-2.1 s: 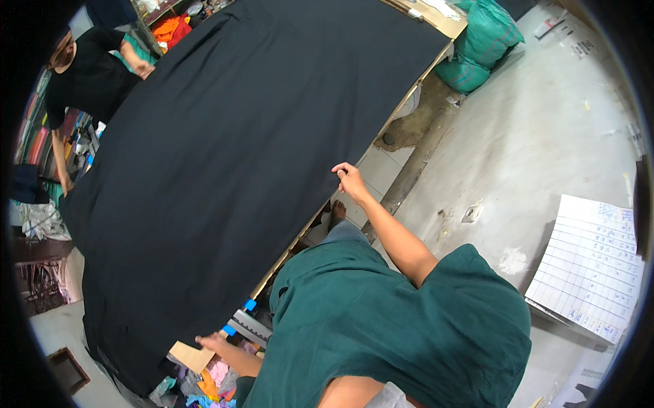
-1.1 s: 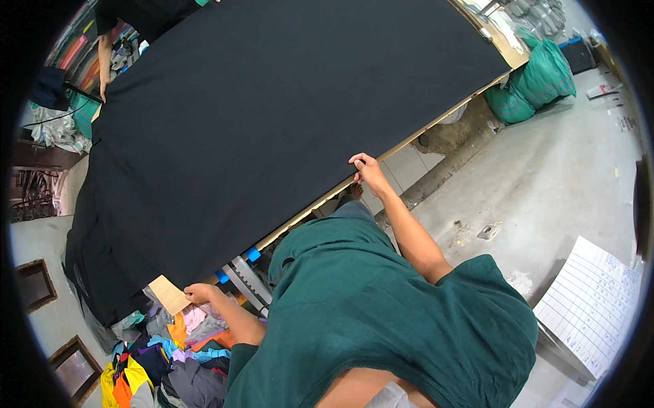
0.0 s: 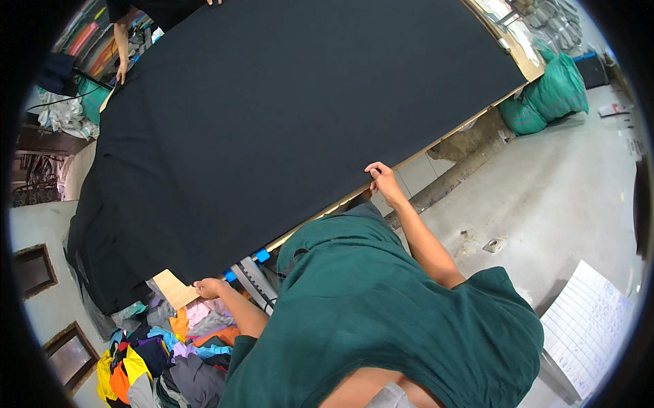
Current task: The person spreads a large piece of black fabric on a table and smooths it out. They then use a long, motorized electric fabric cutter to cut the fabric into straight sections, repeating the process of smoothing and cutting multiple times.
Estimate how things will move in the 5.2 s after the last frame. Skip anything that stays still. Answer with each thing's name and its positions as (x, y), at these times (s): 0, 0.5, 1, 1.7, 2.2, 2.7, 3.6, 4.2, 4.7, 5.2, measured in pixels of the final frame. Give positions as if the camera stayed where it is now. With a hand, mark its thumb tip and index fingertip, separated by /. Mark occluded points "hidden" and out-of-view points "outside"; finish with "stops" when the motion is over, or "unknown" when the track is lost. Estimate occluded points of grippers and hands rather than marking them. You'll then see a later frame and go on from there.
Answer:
large black fabric: (281, 122) (297, 103) (339, 90) (364, 73) (297, 85) stops
left hand: (192, 285)/(197, 285) (213, 228)/(199, 228) (234, 240)/(219, 247) (307, 169)/(287, 166) (311, 167)/(293, 166) (314, 167)/(296, 164) (300, 183)/(290, 172) (294, 190)/(276, 175) stops
right hand: (371, 170)/(367, 172) (401, 150)/(397, 147) (439, 123)/(438, 121) (476, 109)/(475, 110) (429, 193)/(427, 197) (435, 148)/(433, 151) (392, 178)/(392, 180) (381, 201)/(377, 198) (375, 196)/(373, 192) (388, 192)/(383, 191)

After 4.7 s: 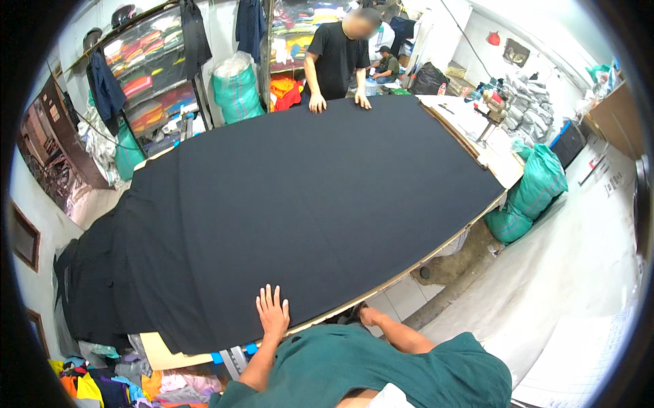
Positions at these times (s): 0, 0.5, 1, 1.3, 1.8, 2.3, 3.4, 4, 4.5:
electric fabric end cutter: (184, 129) (184, 129) (184, 129) (184, 129) (184, 129) (184, 129) (183, 226) hidden hidden
long metal cutter rail: (235, 362) (235, 362) (235, 362) (235, 362) (235, 362) (235, 362) (235, 362) (235, 362) (201, 283)
left hand: (286, 302)/(277, 288) (288, 301)/(277, 286) (288, 300)/(277, 286) (287, 300)/(276, 286) (286, 299)/(277, 286) (232, 292)/(215, 288) (209, 248)/(202, 239) (247, 330)/(249, 325) (231, 392)/(244, 400)
right hand: (361, 317)/(360, 314) (373, 313)/(370, 312) (368, 316)/(365, 315) (363, 317)/(361, 316) (372, 323)/(369, 322) (369, 317)/(368, 318) (363, 309)/(364, 309) (406, 278)/(409, 266) (254, 322)/(244, 308)

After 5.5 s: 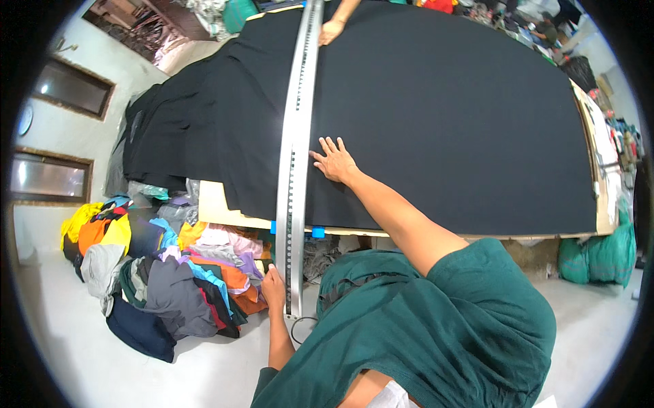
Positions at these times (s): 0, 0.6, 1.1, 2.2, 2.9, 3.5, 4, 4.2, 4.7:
large black fabric: (240, 128) (239, 119) (275, 62) (605, 158) (607, 177) (600, 176) (595, 167) (595, 165) (602, 161)
long metal cutter rail: (297, 133) (375, 248) stops
long wooden weight bar: (590, 143) (590, 143) (590, 143) (590, 143) (593, 151) (617, 178) stops
left hand: (272, 266)/(278, 280) (260, 200)/(246, 212) (228, 128)/(224, 119) (602, 226)/(600, 230) (594, 212)/(592, 224) (611, 209)/(607, 221) (587, 194)/(581, 187) (566, 184)/(557, 178) (573, 172)/(569, 177)
right hand: (317, 164)/(313, 151) (488, 240)/(492, 230) (459, 286)/(456, 286) (580, 249)/(579, 244) (589, 194)/(585, 189) (601, 198)/(598, 205) (620, 202)/(615, 196) (626, 203)/(622, 196) (620, 198)/(616, 194)

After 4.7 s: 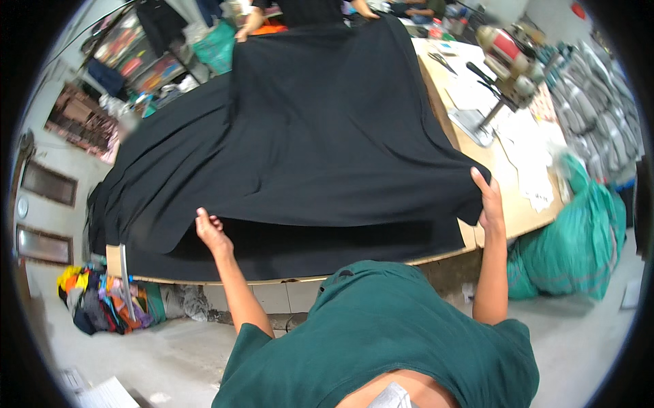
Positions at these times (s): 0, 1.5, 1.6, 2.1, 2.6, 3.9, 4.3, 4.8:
large black fabric: (296, 143) (301, 184) (303, 184) (307, 191) (300, 193) (308, 183) (308, 181) (291, 185)
left hand: (196, 210)/(206, 215) (228, 273)/(233, 268) (232, 273)/(239, 269) (214, 269)/(221, 267) (229, 278)/(237, 277) (231, 278)/(238, 278) (228, 278)/(234, 281) (184, 318)/(174, 276)
right hand: (475, 170)/(470, 165) (459, 228)/(459, 232) (456, 234)/(457, 241) (477, 228)/(474, 233) (468, 238)/(468, 242) (467, 242)/(469, 244) (468, 243)/(469, 246) (411, 194)/(411, 180)

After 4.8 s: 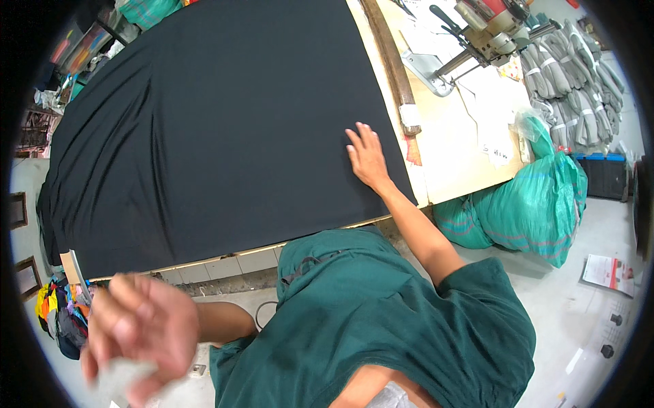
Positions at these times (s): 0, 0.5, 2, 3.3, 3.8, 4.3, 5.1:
large black fabric: (235, 133) (235, 133) (235, 133) (235, 133) (139, 179) (130, 164) (145, 173)
long wooden weight bar: (391, 63) (391, 63) (378, 53) (62, 256) stops
right hand: (354, 147)/(354, 131) (367, 103)/(376, 90) (387, 110)/(407, 102) (158, 248)/(159, 238) (172, 234)/(178, 223) (182, 238)/(184, 230) (142, 257)/(145, 254)

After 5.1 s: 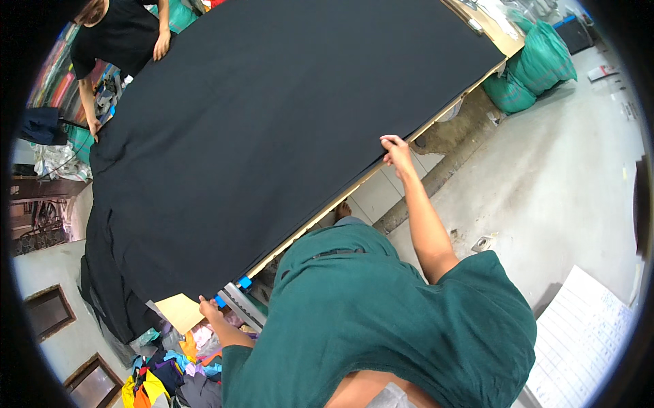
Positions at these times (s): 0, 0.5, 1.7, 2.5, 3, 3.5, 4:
large black fabric: (271, 128) (257, 154) (252, 147) (270, 136) (283, 117) stops
left hand: (199, 295)/(206, 296) (191, 302)/(203, 301) (198, 304)/(208, 301) (196, 254)/(186, 256) (241, 216)/(225, 213) (268, 196)/(251, 189) (281, 194)/(252, 195)
right hand: (382, 141)/(381, 139) (363, 165)/(366, 163) (368, 164)/(370, 162) (362, 175)/(359, 172) (369, 96)/(374, 85) (431, 107)/(440, 103) (432, 175)/(436, 171)

